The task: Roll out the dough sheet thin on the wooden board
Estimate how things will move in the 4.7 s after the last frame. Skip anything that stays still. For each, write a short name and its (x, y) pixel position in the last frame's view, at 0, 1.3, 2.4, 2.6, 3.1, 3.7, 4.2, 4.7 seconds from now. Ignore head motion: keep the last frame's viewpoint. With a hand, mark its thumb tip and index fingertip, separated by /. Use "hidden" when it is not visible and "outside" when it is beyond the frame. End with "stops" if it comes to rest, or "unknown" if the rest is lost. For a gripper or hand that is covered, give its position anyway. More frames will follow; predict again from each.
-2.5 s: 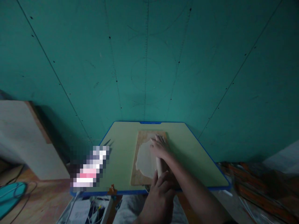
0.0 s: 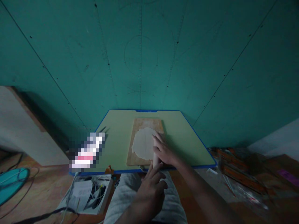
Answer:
wooden rolling pin: (156, 157) (144, 152) (136, 155) (132, 154) (137, 155) (124, 153) (128, 155) (130, 156)
left hand: (158, 186)/(168, 189) (143, 181)/(154, 184) (131, 180)/(142, 177) (126, 180)/(141, 168) (120, 174)/(135, 159) (110, 174)/(115, 163) (110, 177)/(117, 164) (111, 170)/(116, 164)
right hand: (154, 147)/(151, 136) (168, 159)/(166, 149) (131, 151)/(130, 142) (126, 147)/(125, 141) (148, 150)/(145, 141) (122, 141)/(123, 132) (136, 143)/(134, 140) (142, 147)/(141, 136)

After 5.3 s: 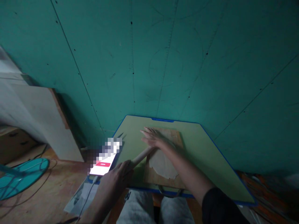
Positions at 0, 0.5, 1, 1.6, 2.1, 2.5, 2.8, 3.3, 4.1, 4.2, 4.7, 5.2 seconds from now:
wooden rolling pin: (140, 157) (148, 161) (146, 159) (139, 151) (152, 164) (149, 152) (146, 147) (148, 148) (176, 167) (178, 165) (179, 155) (167, 188)
left hand: (127, 171)/(131, 166) (131, 175)/(136, 169) (131, 171)/(134, 165) (125, 168)/(128, 160) (138, 170)/(140, 164) (134, 158)/(137, 152) (133, 158)/(135, 148) (137, 155)/(140, 149) (173, 154)/(171, 149) (177, 151)/(175, 144) (182, 138)/(179, 138) (167, 168)/(174, 160)
right hand: (141, 139)/(140, 131) (156, 140)/(149, 137) (155, 153)/(155, 141) (142, 133)/(140, 129) (166, 162)/(164, 149) (159, 147)/(160, 136) (155, 136)/(153, 129) (157, 139)/(155, 132) (191, 182)/(185, 168) (192, 183)/(187, 168) (194, 171)/(192, 166) (183, 219)/(175, 199)

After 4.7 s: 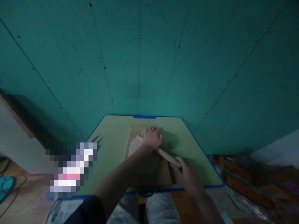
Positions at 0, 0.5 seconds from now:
wooden rolling pin: (160, 151) (145, 187)
left hand: (162, 134)/(160, 134) (146, 167)/(154, 157)
right hand: (173, 164)/(173, 159) (159, 215)/(152, 197)

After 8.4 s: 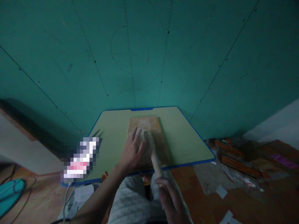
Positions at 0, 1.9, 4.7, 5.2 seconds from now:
wooden rolling pin: (156, 162) (147, 174) (170, 163) (173, 170)
left hand: (144, 142)/(142, 130) (159, 150)/(163, 144) (175, 144)/(175, 146) (185, 156)/(181, 148)
right hand: (156, 192)/(149, 187) (140, 206)/(138, 202) unknown

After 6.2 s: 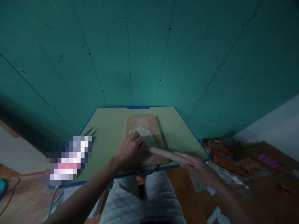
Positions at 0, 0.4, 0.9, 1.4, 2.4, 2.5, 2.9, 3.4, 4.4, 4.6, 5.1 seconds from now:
wooden rolling pin: (160, 152) (160, 147) (159, 139) (160, 145) (161, 147) (161, 148) (160, 143) (158, 135) (162, 158) (161, 171) (147, 174)
left hand: (145, 143)/(143, 147) (152, 142)/(152, 142) (151, 128)/(152, 123) (154, 140)/(152, 131) (155, 145)/(151, 135) (155, 148)/(150, 138) (156, 143)/(152, 132) (155, 126)/(152, 121) (149, 170)/(159, 158) (147, 191)/(161, 170) unknown
right hand: (180, 162)/(174, 153) (172, 143)/(171, 145) (172, 131)/(170, 134) (172, 143)/(174, 145) (172, 148)/(174, 149) (171, 154)/(175, 150) (171, 141)/(174, 143) (168, 127)/(168, 129) (177, 157)/(172, 147) (172, 155)/(167, 147) (147, 153)/(140, 147)

